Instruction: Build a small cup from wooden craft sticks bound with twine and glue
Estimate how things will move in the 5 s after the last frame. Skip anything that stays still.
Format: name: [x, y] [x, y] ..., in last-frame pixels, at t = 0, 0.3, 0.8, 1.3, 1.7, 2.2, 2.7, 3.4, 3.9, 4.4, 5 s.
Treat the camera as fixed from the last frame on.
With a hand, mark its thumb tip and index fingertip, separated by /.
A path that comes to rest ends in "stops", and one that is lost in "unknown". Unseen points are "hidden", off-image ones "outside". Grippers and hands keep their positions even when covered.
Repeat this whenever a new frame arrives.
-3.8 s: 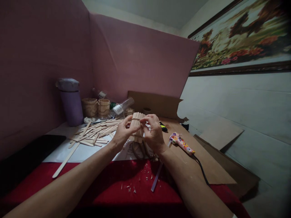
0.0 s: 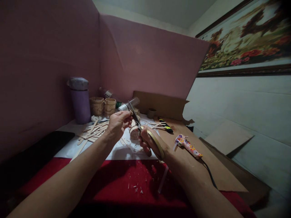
right hand: [142, 126]/[139, 134] [142, 127]/[139, 134] [142, 127]/[139, 135] [141, 129]/[138, 134] [137, 131]/[138, 135] [138, 126]/[140, 131] [142, 128]/[138, 134] [139, 130]/[138, 135] [138, 131]/[138, 136] [140, 129]/[139, 134] [139, 126]/[141, 131]

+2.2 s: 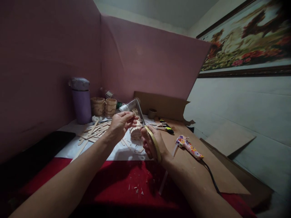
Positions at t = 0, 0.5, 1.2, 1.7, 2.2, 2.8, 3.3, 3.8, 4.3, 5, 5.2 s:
gold-handled scissors: [146, 128] [144, 130] [144, 131] [143, 131] [144, 131] [147, 128] [158, 123] [160, 122] [150, 126] [143, 131] [143, 131]
small craft stick piece: [136, 115] [133, 113] [132, 114] [133, 113] [133, 113] [136, 116] [146, 127] [147, 126] [141, 120] [133, 114] [133, 114]
left hand: [137, 114]/[134, 116] [135, 113]/[132, 114] [134, 114]/[132, 116] [134, 114]/[132, 116] [135, 113]/[132, 115] [137, 115]/[134, 117] [148, 126]/[143, 121] [150, 125]/[148, 129] [143, 117]/[139, 121] [136, 115]/[131, 118] [137, 114]/[131, 118]
right hand: [140, 127]/[141, 131] [143, 129]/[139, 134] [140, 130]/[139, 136] [139, 132]/[139, 136] [141, 130]/[140, 135] [140, 126]/[142, 131] [147, 126]/[150, 118] [149, 124]/[153, 117] [152, 121]/[143, 126] [148, 128]/[137, 135] [148, 128]/[140, 136]

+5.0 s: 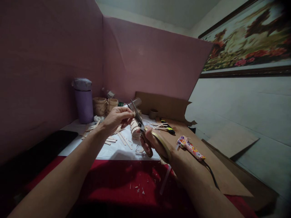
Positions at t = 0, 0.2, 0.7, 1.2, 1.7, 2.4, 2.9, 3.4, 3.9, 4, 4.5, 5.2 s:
craft stick cup bound with twine: [136, 130] [136, 130] [136, 130] [136, 130] [136, 130] [136, 130] [136, 130] [136, 130] [139, 112] [140, 110] [145, 111] [149, 118]
gold-handled scissors: [144, 131] [144, 131] [144, 132] [144, 132] [152, 127] [151, 133] [150, 139] stops
small craft stick piece: [135, 114] [135, 114] [135, 114] [136, 115] [138, 117] [138, 117] [145, 125] [147, 125] [143, 120] [143, 119] [149, 121] [151, 122]
left hand: [138, 115]/[132, 118] [139, 114]/[132, 118] [137, 116]/[132, 118] [138, 117]/[133, 118] [140, 116]/[136, 120] [141, 117]/[136, 120] [150, 126]/[145, 129] [135, 119]/[132, 124] [140, 116]/[137, 118] [139, 115]/[137, 117] [138, 116]/[145, 117] [147, 122]/[147, 120]
right hand: [150, 128]/[139, 135] [149, 128]/[141, 136] [145, 130]/[141, 137] [138, 133]/[140, 138] [145, 125]/[146, 129] [153, 137]/[153, 136] [146, 123]/[142, 125] [147, 124]/[146, 128] [146, 125]/[142, 126] [147, 125]/[142, 126] [151, 122]/[148, 123] [153, 122]/[150, 122]

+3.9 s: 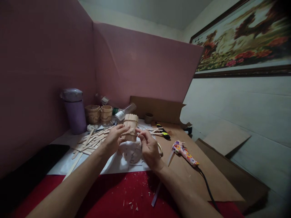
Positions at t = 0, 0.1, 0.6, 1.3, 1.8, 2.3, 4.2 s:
craft stick cup bound with twine: [130, 128] [130, 127] [135, 127] [139, 134] [138, 135] [137, 135] [130, 129]
small craft stick piece: [137, 130] [137, 130] [142, 132] [144, 132] [143, 135] [140, 134] hidden
left hand: [133, 127]/[131, 127] [132, 126]/[131, 127] [132, 127]/[138, 127] [140, 133]/[141, 130] [143, 137]/[139, 131] [141, 135]/[139, 132] [133, 129]/[132, 125]
right hand: [140, 135]/[136, 137] [140, 136]/[135, 137] [144, 133]/[141, 134] [146, 133]/[144, 133] [145, 135]/[142, 136] [145, 137]/[138, 135] [148, 141]/[141, 144]

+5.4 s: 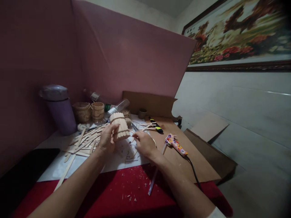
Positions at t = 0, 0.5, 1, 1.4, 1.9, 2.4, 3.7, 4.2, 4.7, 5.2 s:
craft stick cup bound with twine: hidden [127, 128] [127, 129] [135, 136] stops
floral hot glue gun: [176, 145] [171, 142] [183, 130] [171, 139] [159, 141] [159, 140] [160, 140] [161, 139] [162, 139] [168, 135]
right hand: [140, 138]/[135, 137] [175, 147]/[171, 142] [180, 135]/[179, 135] [165, 149]/[165, 155] [151, 147]/[158, 161] [151, 147]/[159, 162] [151, 147]/[158, 161] [152, 146]/[158, 162] [152, 145]/[159, 162] [159, 142]/[162, 160]

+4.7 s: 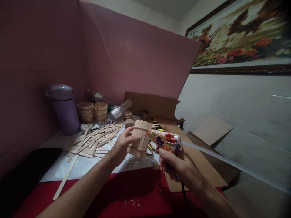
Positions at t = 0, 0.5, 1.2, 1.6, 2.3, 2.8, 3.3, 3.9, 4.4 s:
craft stick cup bound with twine: [140, 139] [139, 138] [128, 128] [126, 128] [111, 122] [114, 123] [128, 130] [133, 134] [136, 136]
floral hot glue gun: [168, 142] [174, 138] [177, 144] [181, 148] stops
left hand: [140, 136]/[141, 128] [140, 136]/[140, 129] [128, 127]/[128, 125] [125, 127]/[128, 124] [112, 120]/[112, 118] [115, 121]/[114, 119] [128, 127]/[128, 128] [134, 131]/[133, 131] [136, 135]/[136, 128]
right hand: [157, 147]/[163, 165] [165, 144]/[167, 164] [178, 147]/[177, 144] [161, 153]/[158, 156] [145, 146]/[141, 148] [136, 142]/[133, 141] [137, 127]/[140, 129] [139, 129]/[141, 129] [142, 131]/[143, 131]

